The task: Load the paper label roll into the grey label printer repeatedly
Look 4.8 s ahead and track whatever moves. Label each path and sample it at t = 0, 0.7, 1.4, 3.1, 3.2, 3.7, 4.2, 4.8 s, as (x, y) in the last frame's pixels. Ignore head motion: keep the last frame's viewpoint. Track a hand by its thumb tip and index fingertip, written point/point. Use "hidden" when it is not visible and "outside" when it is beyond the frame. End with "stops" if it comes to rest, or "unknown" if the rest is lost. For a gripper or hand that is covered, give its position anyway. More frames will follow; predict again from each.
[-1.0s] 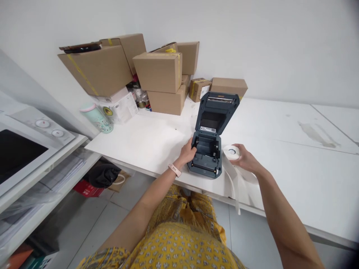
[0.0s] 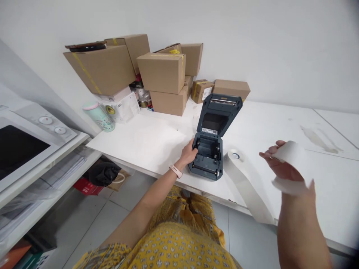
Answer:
grey label printer with hinged lid: (212, 138) (212, 137) (211, 136) (211, 137) (212, 136) (207, 148) (208, 151) (208, 153)
small white paper roll: (232, 158) (210, 151) (204, 152) (205, 153) (205, 153) (205, 153) hidden hidden
left hand: (196, 150)/(197, 138) (198, 150)/(196, 138) (199, 150)/(198, 139) (204, 165)/(195, 147) (204, 170)/(193, 150) (202, 175)/(185, 152) (196, 162)/(184, 151) (194, 171)/(189, 166)

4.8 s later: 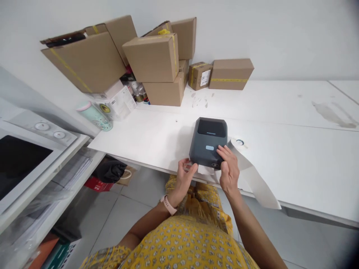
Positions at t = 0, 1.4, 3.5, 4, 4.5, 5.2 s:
grey label printer with hinged lid: (209, 143) (209, 142) (213, 125) stops
small white paper roll: hidden hidden (207, 142) (229, 152) (256, 164) (241, 161)
left hand: (196, 163)/(190, 158) (203, 170)/(202, 174) (197, 141)/(192, 127) (194, 140)/(193, 128) stops
right hand: (223, 162)/(216, 150) (213, 158)/(209, 150) (204, 142)/(205, 143) unknown

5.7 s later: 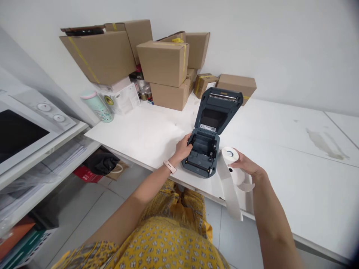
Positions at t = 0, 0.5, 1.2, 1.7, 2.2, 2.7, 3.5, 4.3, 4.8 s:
grey label printer with hinged lid: (209, 133) (209, 132) (208, 133) (209, 132) (209, 134) (207, 134) (203, 147) hidden hidden
large white label roll: (229, 156) (229, 145) (200, 144) stops
left hand: (190, 146)/(193, 134) (190, 146)/(192, 133) (188, 145)/(192, 133) (189, 145)/(192, 134) (191, 145)/(191, 135) (193, 161)/(187, 147) (192, 167)/(175, 147) unknown
right hand: (229, 165)/(225, 150) (228, 154)/(223, 142) (198, 150)/(198, 138) (187, 172)/(188, 157) (184, 172)/(187, 157) (234, 127)/(235, 115) (208, 165)/(206, 152) unknown

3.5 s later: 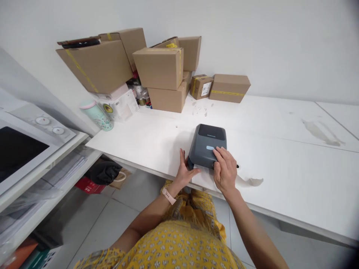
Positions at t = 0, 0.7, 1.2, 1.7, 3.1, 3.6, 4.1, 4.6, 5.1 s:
grey label printer with hinged lid: (209, 146) hidden hidden (209, 143) (206, 147) (207, 149) (211, 144) (211, 135) (212, 134)

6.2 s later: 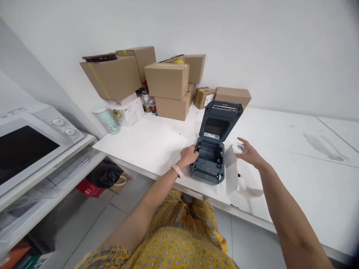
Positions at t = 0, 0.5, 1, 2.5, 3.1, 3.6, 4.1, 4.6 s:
small white paper roll: (238, 179) (237, 177) (290, 172) (206, 157) stops
right hand: (232, 153)/(236, 139) (240, 179)/(237, 174) (291, 171)/(268, 167) (204, 159)/(201, 155) (206, 166)/(201, 158) (205, 178)/(202, 167) (201, 181)/(201, 167) (202, 182)/(201, 169)

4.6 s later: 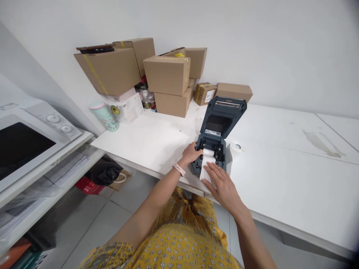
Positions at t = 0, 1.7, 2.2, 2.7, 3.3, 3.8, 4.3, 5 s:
grey label printer with hinged lid: (215, 138) (212, 152) (213, 152) (212, 155) (212, 153) (214, 153) (215, 153) (214, 142)
left hand: (202, 151)/(200, 144) (203, 163)/(188, 151) (203, 167)/(191, 154) (214, 179)/(209, 185) (194, 173)/(192, 182) (195, 150)/(198, 147) (192, 160)/(193, 153) (201, 155)/(196, 142)
right hand: (204, 180)/(203, 166) (224, 176)/(219, 163) (238, 173)/(224, 165) (261, 202)/(245, 192) (217, 166)/(211, 160) (223, 168)/(226, 154) (233, 161)/(232, 146) (242, 94)/(247, 89)

